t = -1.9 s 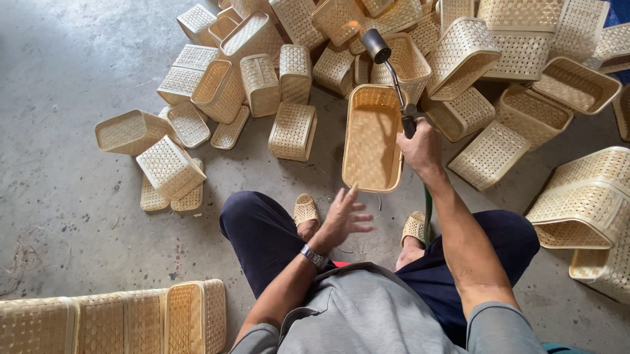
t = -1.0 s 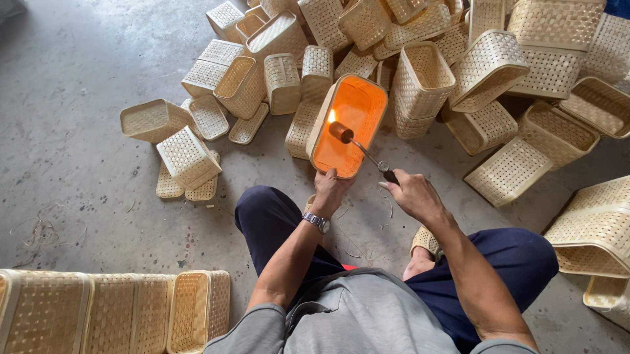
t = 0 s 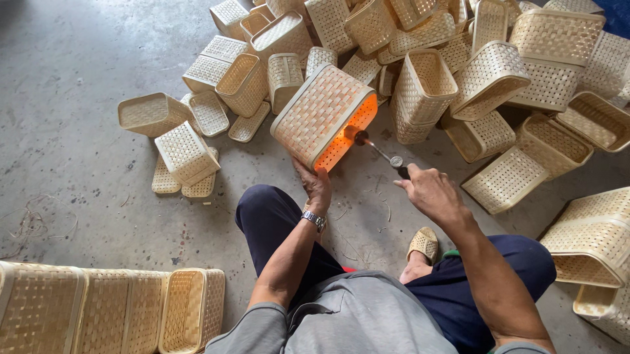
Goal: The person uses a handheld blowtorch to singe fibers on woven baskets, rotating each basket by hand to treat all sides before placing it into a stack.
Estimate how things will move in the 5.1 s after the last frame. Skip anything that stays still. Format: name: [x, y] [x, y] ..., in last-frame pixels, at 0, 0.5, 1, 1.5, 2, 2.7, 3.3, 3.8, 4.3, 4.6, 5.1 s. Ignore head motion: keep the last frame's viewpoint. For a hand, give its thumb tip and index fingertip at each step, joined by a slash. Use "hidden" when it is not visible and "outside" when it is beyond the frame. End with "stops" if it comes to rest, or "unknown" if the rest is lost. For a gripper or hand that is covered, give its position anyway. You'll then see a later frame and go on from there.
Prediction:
handheld gas blowtorch: [383, 154] [381, 158] [394, 148] [398, 143] [397, 147] [429, 150] [423, 166] [419, 150] [417, 150] [424, 149] [420, 156]
rectangular woven bamboo basket: [324, 118] [325, 115] [313, 118] [332, 132] [347, 130] [336, 128] [317, 113] [320, 121] [337, 132] [338, 138] [327, 144]
left hand: [323, 166]/[291, 154] [321, 170]/[296, 152] [314, 163]/[286, 152] [320, 164]/[315, 154] [315, 146]/[316, 148] [303, 140]/[306, 146] [273, 114]/[274, 126] [277, 111]/[275, 117] [308, 113]/[306, 96] [313, 113]/[315, 98] [329, 118]/[306, 110]
right hand: [396, 180]/[412, 181] [395, 186]/[407, 184] [409, 178]/[420, 176] [407, 170]/[423, 170] [409, 174]/[422, 174] [441, 183]/[452, 195] [447, 195]/[452, 211] [441, 180]/[440, 191] [438, 180]/[439, 192] [443, 182]/[440, 190] [437, 188]/[438, 195]

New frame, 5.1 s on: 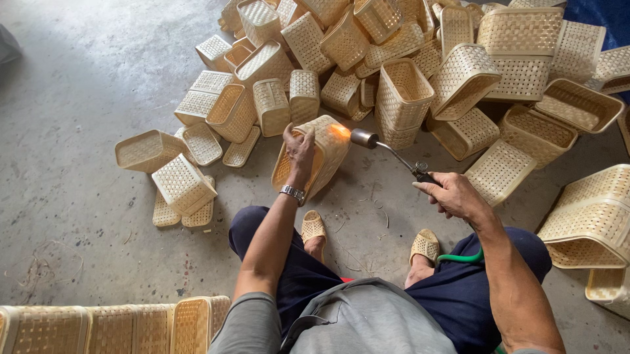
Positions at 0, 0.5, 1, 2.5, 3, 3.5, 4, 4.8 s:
handheld gas blowtorch: [400, 158] [392, 163] [395, 154] [402, 147] [375, 173] [416, 151] [389, 149] [364, 140]
rectangular woven bamboo basket: [313, 157] [319, 162] [297, 156] [295, 122] [300, 139] [303, 139] [289, 141] [126, 253]
left hand: [312, 133]/[290, 127] [298, 150]/[303, 144] [256, 133]/[263, 137] [243, 147]/[256, 135] [258, 155]/[268, 147] [240, 130]/[254, 126] [266, 129]/[265, 130] [136, 282]/[118, 302]
right hand: [419, 187]/[422, 193] [415, 186]/[415, 191] [420, 179]/[419, 184] [430, 172]/[426, 179] [400, 194]/[403, 205] [438, 173]/[436, 181] [415, 173]/[415, 181] [376, 157]/[382, 164]

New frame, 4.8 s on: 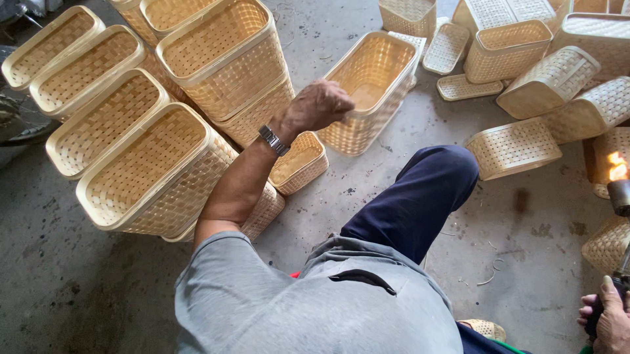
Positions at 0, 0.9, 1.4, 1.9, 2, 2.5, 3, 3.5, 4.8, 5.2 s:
handheld gas blowtorch: [624, 251] [622, 265] [625, 271] outside outside outside outside outside outside [580, 266]
rectangular woven bamboo basket: [368, 92] [287, 145] [287, 145] [288, 148] [287, 147] [296, 155] stops
rectangular woven bamboo basket: [513, 148] [513, 148] [513, 148] [513, 148] [513, 148] [513, 148] [513, 148] [570, 122] [600, 175] [613, 84]
left hand: [350, 115]/[332, 113] [289, 153]/[289, 155] [288, 155]/[289, 156] [287, 159]/[285, 158] [293, 158]/[283, 149] [487, 135]/[492, 116] [504, 188]/[509, 158] [483, 167]/[494, 150] [493, 220]/[506, 211] [503, 157]/[511, 129]
right hand: [607, 275]/[598, 286] [602, 282]/[597, 293] [606, 288]/[600, 299] [613, 290]/[608, 299] [614, 290]/[609, 301] outside outside outside/[629, 312] outside [555, 309]/[566, 304]

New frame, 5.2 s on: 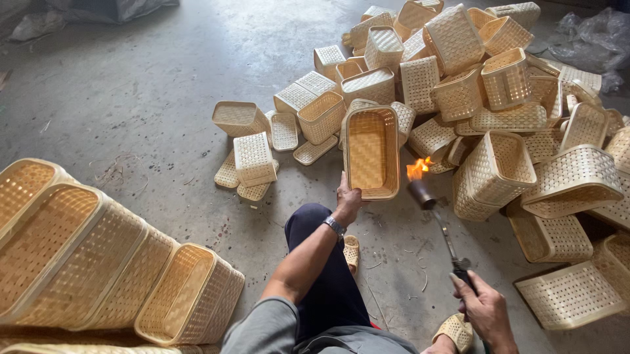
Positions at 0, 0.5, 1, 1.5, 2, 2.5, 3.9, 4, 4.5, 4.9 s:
handheld gas blowtorch: [446, 238] [432, 231] [462, 194] [447, 181] [486, 192] [518, 201] [475, 207] [478, 212] [459, 232] [460, 242]
rectangular woven bamboo basket: [372, 152] [368, 150] [386, 165] [387, 169] [391, 176] [398, 184] [396, 176] [396, 177] [387, 169] [378, 163]
left hand: [356, 187]/[348, 165] [357, 192]/[343, 167] [361, 198]/[355, 174] [360, 200]/[357, 177] [347, 190]/[355, 172] [352, 191]/[360, 175] [361, 201]/[371, 192] [360, 202]/[370, 193] [358, 200]/[366, 191] [356, 198]/[361, 189]
right hand: [456, 281]/[459, 270] [443, 268]/[446, 261] [464, 234]/[464, 231] [455, 220]/[456, 216] [521, 228]/[520, 234] [545, 231]/[554, 254] [498, 253]/[493, 249] [496, 253]/[492, 249] [480, 276]/[473, 279] [477, 284]/[470, 288]

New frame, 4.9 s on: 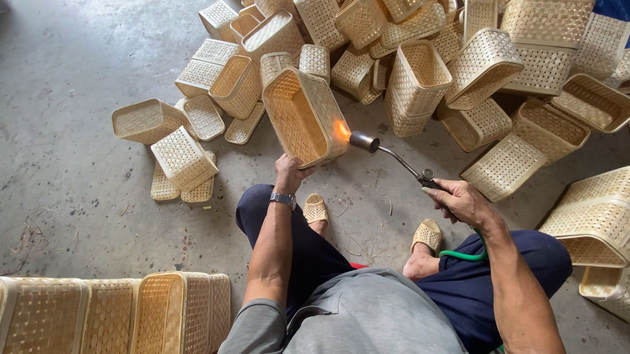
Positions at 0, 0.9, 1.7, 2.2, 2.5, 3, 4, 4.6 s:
handheld gas blowtorch: [403, 161] [408, 159] [429, 113] [433, 133] [422, 155] [416, 157] [418, 147] [410, 146]
rectangular woven bamboo basket: [305, 118] [302, 121] [376, 158] [337, 162] [308, 145] [300, 146] [302, 144] [297, 130]
left hand: [301, 160]/[302, 150] [309, 163]/[309, 148] [344, 162]/[322, 142] [296, 147]/[302, 144] [269, 138]/[275, 137] [260, 144]/[257, 130] [260, 146]/[261, 136] [262, 146]/[266, 140]
right hand: [428, 192]/[425, 197] [430, 189]/[427, 189] [430, 164]/[436, 163] [449, 174]/[451, 181] [449, 188]/[455, 200] [443, 183]/[448, 192] [440, 174]/[449, 184] [437, 174]/[440, 183]

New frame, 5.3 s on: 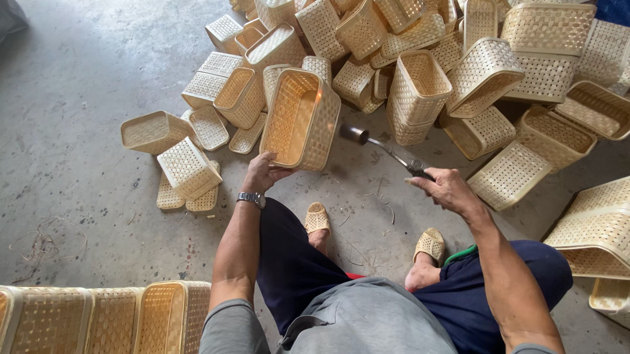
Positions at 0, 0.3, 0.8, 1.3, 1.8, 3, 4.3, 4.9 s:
handheld gas blowtorch: [392, 154] [397, 152] [400, 150] [372, 142] [377, 154] [383, 142] [403, 165] [401, 153]
rectangular woven bamboo basket: [300, 120] [309, 121] [312, 127] [331, 143] [318, 139] [336, 140] [301, 113] [299, 114]
left hand: [274, 154]/[279, 153] [284, 155]/[290, 154] [302, 167]/[300, 158] [324, 181]/[306, 169] [321, 180]/[294, 169] [326, 177]/[312, 164] [299, 159]/[308, 153] [297, 162]/[307, 157]
right hand: [413, 181]/[421, 188] [411, 178]/[423, 188] [416, 180]/[421, 188] [384, 170]/[396, 171] [388, 179]/[403, 183] [399, 174]/[403, 174] [424, 193]/[428, 203] [417, 182]/[421, 191]

